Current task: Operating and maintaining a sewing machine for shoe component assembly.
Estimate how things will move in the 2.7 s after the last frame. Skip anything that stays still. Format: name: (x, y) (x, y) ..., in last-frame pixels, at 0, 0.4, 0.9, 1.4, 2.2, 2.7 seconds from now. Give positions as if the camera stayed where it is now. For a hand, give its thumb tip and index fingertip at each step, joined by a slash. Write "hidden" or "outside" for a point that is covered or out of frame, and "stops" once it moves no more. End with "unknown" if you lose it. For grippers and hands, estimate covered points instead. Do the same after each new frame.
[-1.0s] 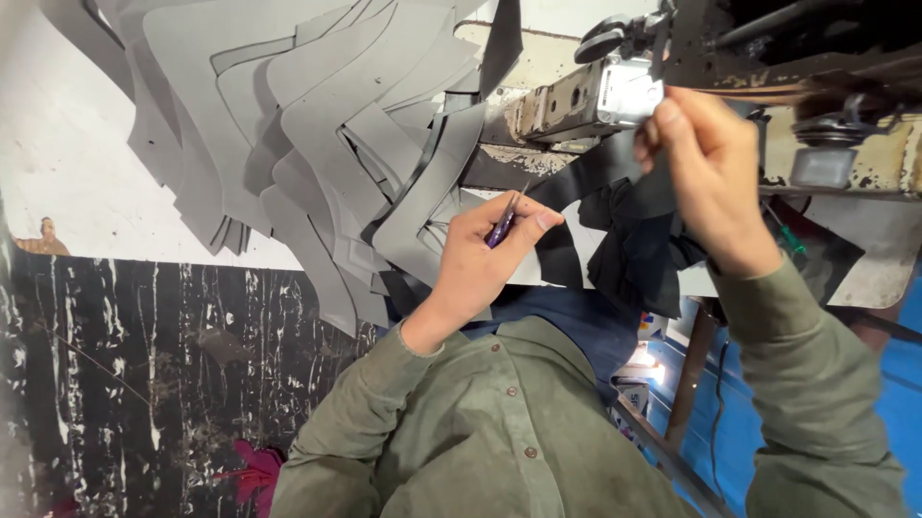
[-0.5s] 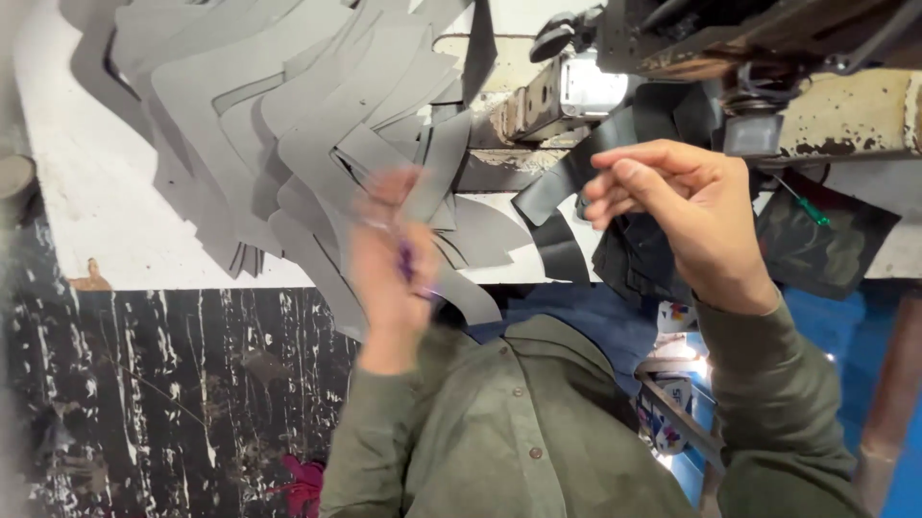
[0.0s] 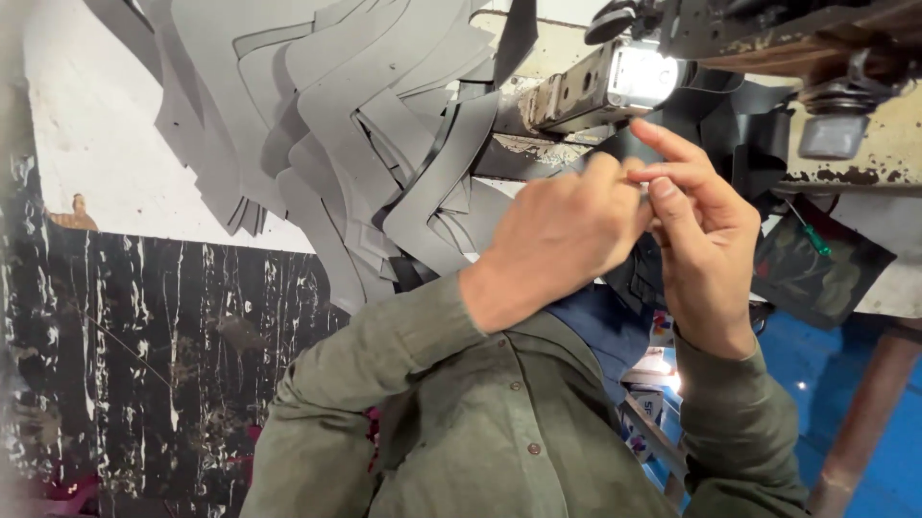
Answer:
purple-handled thread snips: (528, 225) (657, 222) (587, 114) (569, 125) (576, 128) (566, 139)
left hand: (649, 211)/(629, 181) (630, 183)/(688, 133) (609, 107)/(624, 73) (628, 85)/(616, 70) (625, 87)/(623, 62) (611, 82)/(608, 48)
right hand: (658, 183)/(636, 178) (679, 192)/(666, 170) (681, 137)/(681, 95) (719, 134)/(711, 123) (657, 86)/(652, 79) (752, 75)/(712, 112)

